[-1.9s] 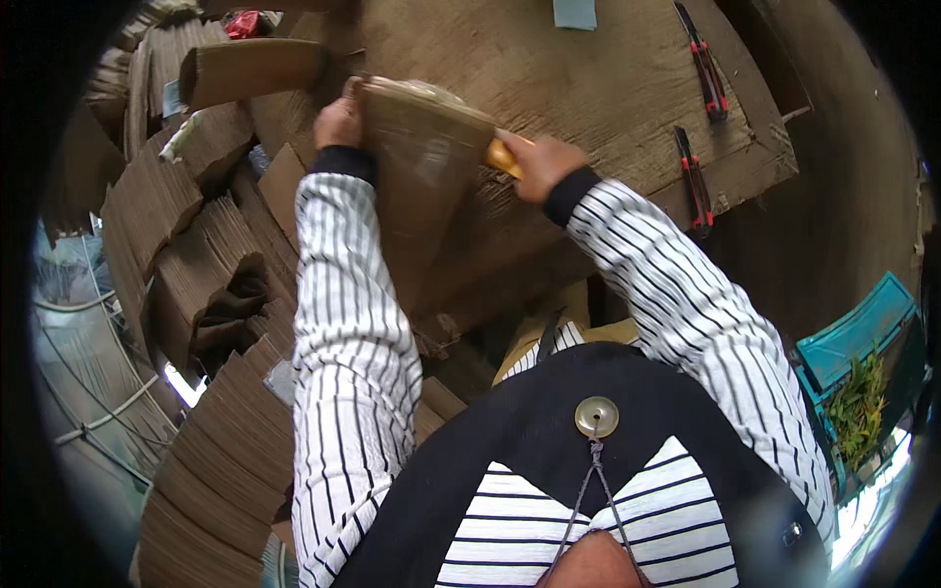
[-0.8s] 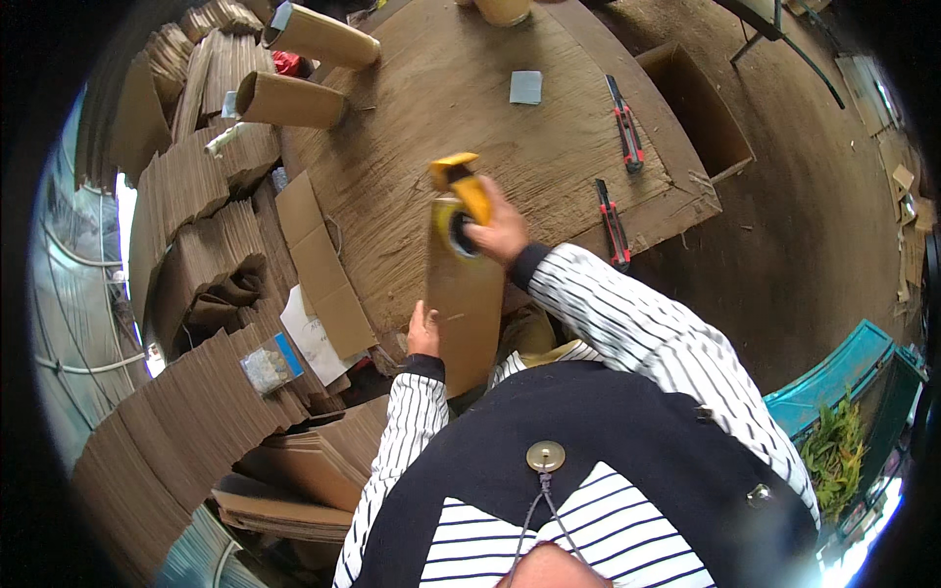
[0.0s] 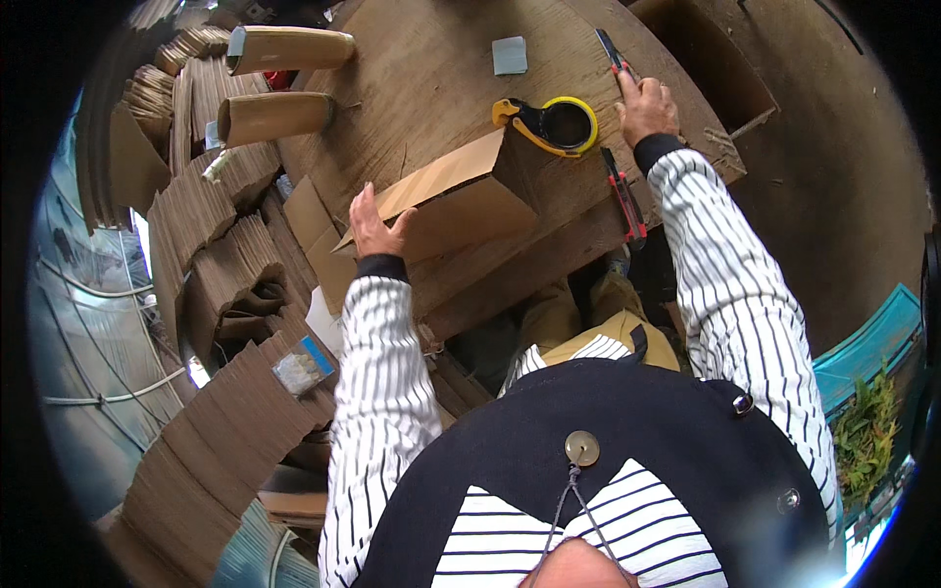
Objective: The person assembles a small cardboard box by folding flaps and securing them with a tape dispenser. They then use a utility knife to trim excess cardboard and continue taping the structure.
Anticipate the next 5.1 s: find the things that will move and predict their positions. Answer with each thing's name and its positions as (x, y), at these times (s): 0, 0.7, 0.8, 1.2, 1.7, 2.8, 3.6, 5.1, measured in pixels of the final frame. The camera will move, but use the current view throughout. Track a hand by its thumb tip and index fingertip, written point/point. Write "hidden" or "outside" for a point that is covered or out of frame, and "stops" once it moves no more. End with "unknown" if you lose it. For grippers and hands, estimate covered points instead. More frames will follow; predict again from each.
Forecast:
triangular cardboard box: (448, 203) (451, 253) (454, 250) (466, 240) (452, 245) (453, 249) (442, 255) (486, 252)
red and black utility knife: (619, 66) (594, 179) (562, 193) (500, 216) (458, 220) (475, 170) (536, 202) (648, 208)
left hand: (413, 207)/(370, 186) (408, 278)/(393, 266) (414, 273)/(399, 252) (449, 236)/(430, 214) (461, 232)/(442, 213) (410, 238)/(421, 226) (410, 336)/(404, 327) (485, 263)/(472, 227)
right hand: (620, 104)/(622, 76) (595, 211)/(595, 192) (574, 233)/(575, 202) (517, 235)/(519, 211) (492, 225)/(491, 217) (456, 183)/(491, 176) (519, 214)/(526, 201) (637, 201)/(647, 191)

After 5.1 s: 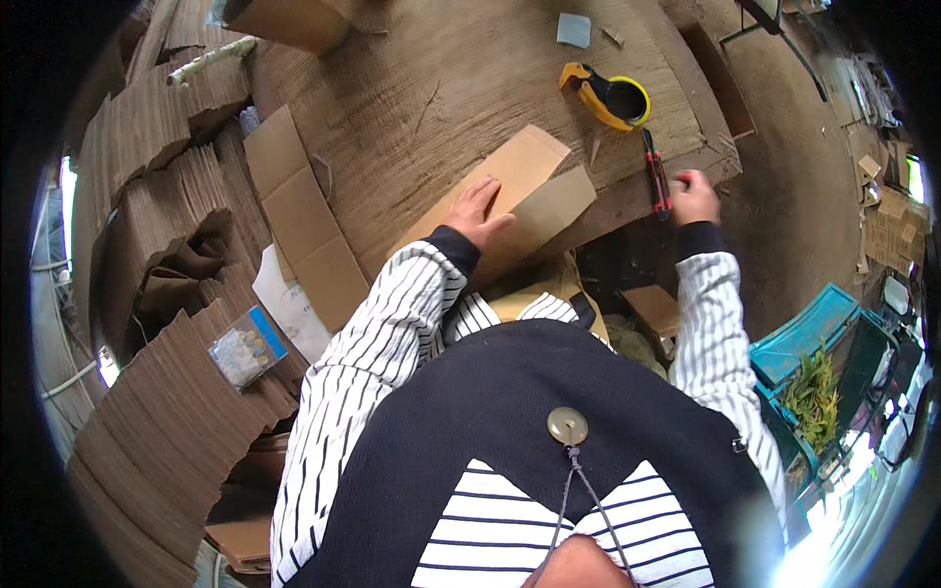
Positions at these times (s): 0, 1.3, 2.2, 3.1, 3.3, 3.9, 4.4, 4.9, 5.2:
triangular cardboard box: (507, 209) (467, 208) (476, 197) (469, 190) (518, 175) (512, 176) (464, 238) (476, 241) (486, 242)
red and black utility knife: (678, 185) (588, 195) (525, 174) (656, 104) stops
left hand: (507, 219)/(493, 182) (412, 257)/(368, 235) (491, 206)/(474, 172) (537, 165)/(544, 150) (528, 166)/(531, 162) (477, 278)/(453, 275) (408, 265)/(400, 183) (412, 132)/(479, 118) (480, 166)/(447, 94)
right hand: (671, 178)/(677, 171) (587, 205)/(596, 197) (550, 183)/(551, 183) (649, 116)/(668, 104) (609, 120)/(602, 110) (566, 131)/(510, 96) (504, 208)/(466, 162) (514, 215)/(470, 171) (504, 155)/(500, 96)

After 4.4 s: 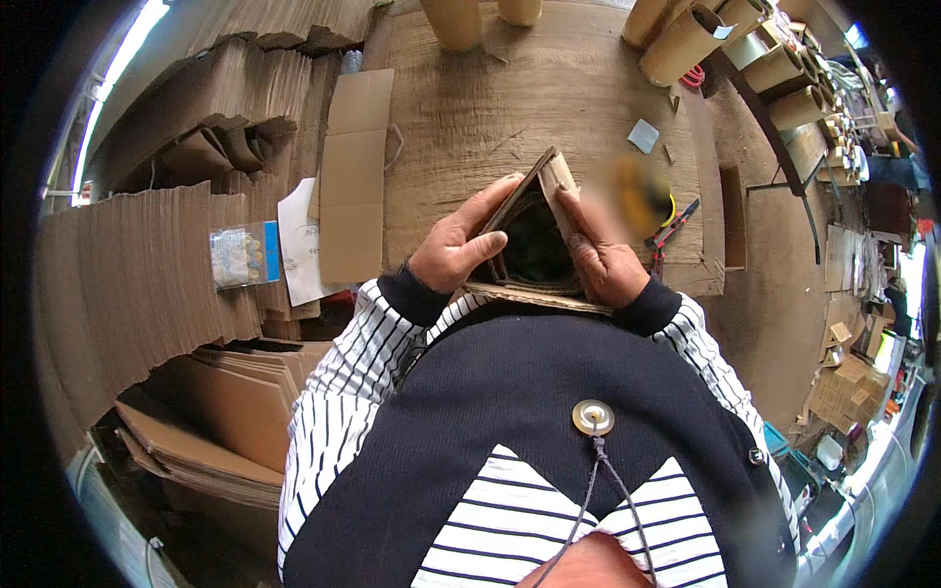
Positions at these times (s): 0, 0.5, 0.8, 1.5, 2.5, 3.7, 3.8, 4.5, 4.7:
triangular cardboard box: (538, 243) (538, 250) (541, 255) (532, 241) (546, 234) (534, 237) (537, 235) (539, 222) (544, 216)
left hand: (502, 238)/(512, 182) (540, 154)/(578, 169) (567, 200)/(563, 141) (524, 124)/(559, 155) (486, 271)/(514, 242) (570, 165)/(560, 173) (570, 163)/(559, 171) (520, 202)/(501, 159) (531, 194)/(509, 154)
right hand: (570, 236)/(558, 193) (572, 244)/(559, 200) (589, 201)/(597, 162) (561, 225)/(562, 187) (535, 166)/(524, 145) (571, 231)/(577, 203) (569, 227)/(579, 197) (603, 196)/(614, 168) (626, 212)/(646, 184)

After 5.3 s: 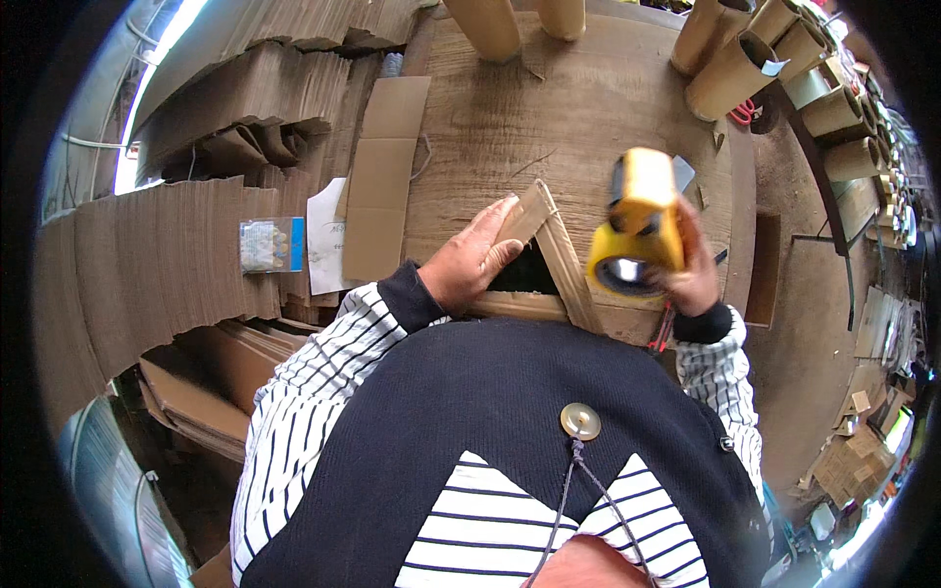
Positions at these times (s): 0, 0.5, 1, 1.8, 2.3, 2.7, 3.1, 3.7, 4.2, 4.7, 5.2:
triangular cardboard box: (538, 265) (529, 247) (529, 247) (529, 247) (529, 247) (529, 247) (516, 243) (510, 244) (499, 255) (542, 267) (535, 271)
yellow tape dispenser: (638, 223) (594, 252) (591, 258) (612, 201) (592, 231) (605, 231) (573, 218) (586, 234) (596, 259) (611, 249) (572, 249)
left hand: (518, 248)/(510, 199) (497, 227)/(516, 258) (487, 208)/(505, 239) (571, 225)/(552, 203) (522, 212)/(523, 229) (472, 212)/(468, 236) (493, 217)/(487, 240) (505, 213)/(519, 185) (543, 213)/(544, 218) (552, 204)/(575, 177) (539, 225)/(543, 172)
right hand: (643, 267)/(659, 192) (607, 280)/(611, 198) (604, 280)/(602, 194) (614, 252)/(640, 160) (605, 274)/(618, 184) (625, 271)/(614, 185) (611, 259)/(574, 167) (603, 261)/(580, 183) (630, 287)/(607, 220) (640, 288)/(627, 223) (594, 276)/(575, 223)

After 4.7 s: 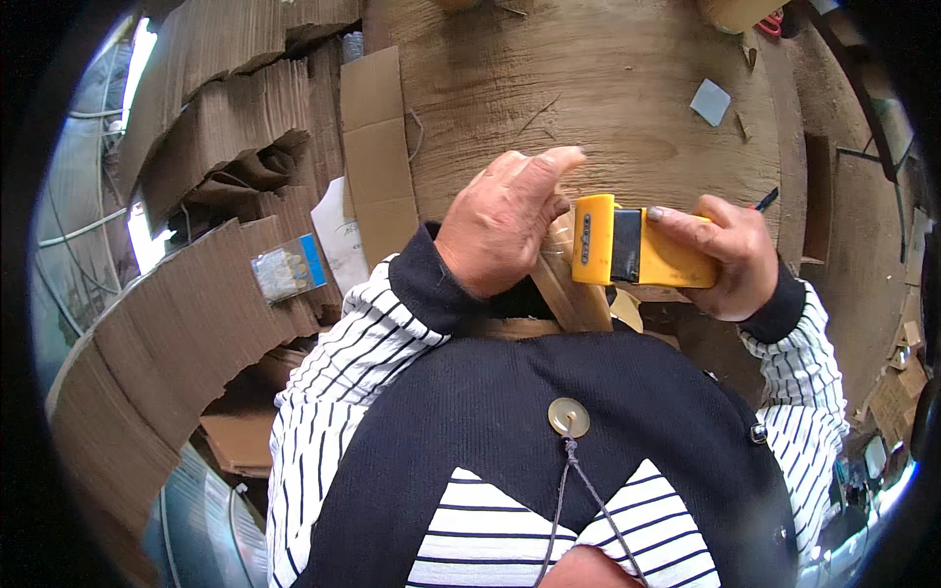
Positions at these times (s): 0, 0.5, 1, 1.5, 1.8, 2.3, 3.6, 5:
triangular cardboard box: (556, 287) (549, 286) (545, 288) (537, 296) (517, 279) (517, 279) (539, 277) (527, 276)
yellow tape dispenser: (640, 245) (590, 244) (597, 248) (591, 198) (656, 195) (666, 279) (625, 254) (577, 201)
left hand: (556, 202)/(579, 163) (542, 238)/(536, 163) (542, 238)/(547, 184) (540, 224)/(551, 186) (496, 183)/(517, 138) (402, 227)/(409, 229) (530, 225)/(522, 220) (505, 225)/(499, 213)
right hand: (680, 285)/(656, 216) (626, 265)/(593, 208) (635, 239)/(591, 217) (603, 201)/(600, 148) (653, 232)/(696, 175) (684, 306)/(683, 261) (663, 288)/(636, 220) (591, 211)/(590, 152)

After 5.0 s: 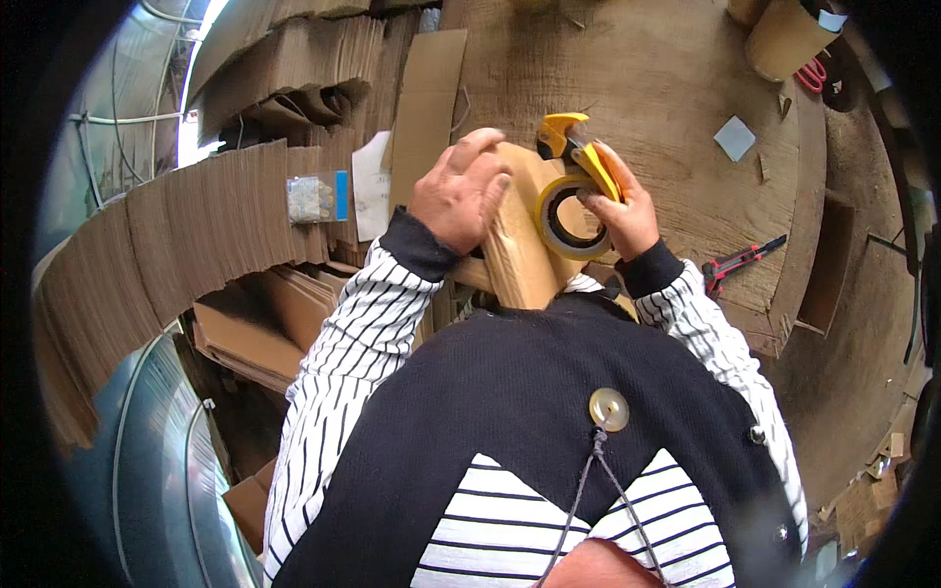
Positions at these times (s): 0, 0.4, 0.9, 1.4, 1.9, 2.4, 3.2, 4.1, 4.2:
triangular cardboard box: (515, 235) (509, 211) (529, 208) (538, 201) (538, 201) (576, 185) (581, 177) (549, 193) (527, 194)
yellow tape dispenser: (576, 184) (710, 211) (602, 313) (498, 345) (556, 315) (578, 312) (622, 235) (605, 293) (619, 302)
left hand: (500, 175)/(499, 168) (497, 199)/(513, 155) (503, 199)/(510, 141) (402, 218)/(415, 225) (479, 177)/(487, 175) (520, 149)/(533, 118) (569, 168)/(622, 149) (527, 253)/(540, 252) (510, 263)/(522, 259)
right hand: (586, 194)/(599, 146) (702, 231)/(744, 190) (586, 344)/(646, 319) (514, 377)/(514, 353) (561, 352)/(571, 318) (572, 333)/(595, 307) (615, 273)/(656, 243) (621, 308)/(634, 279) (621, 326)/(645, 294)

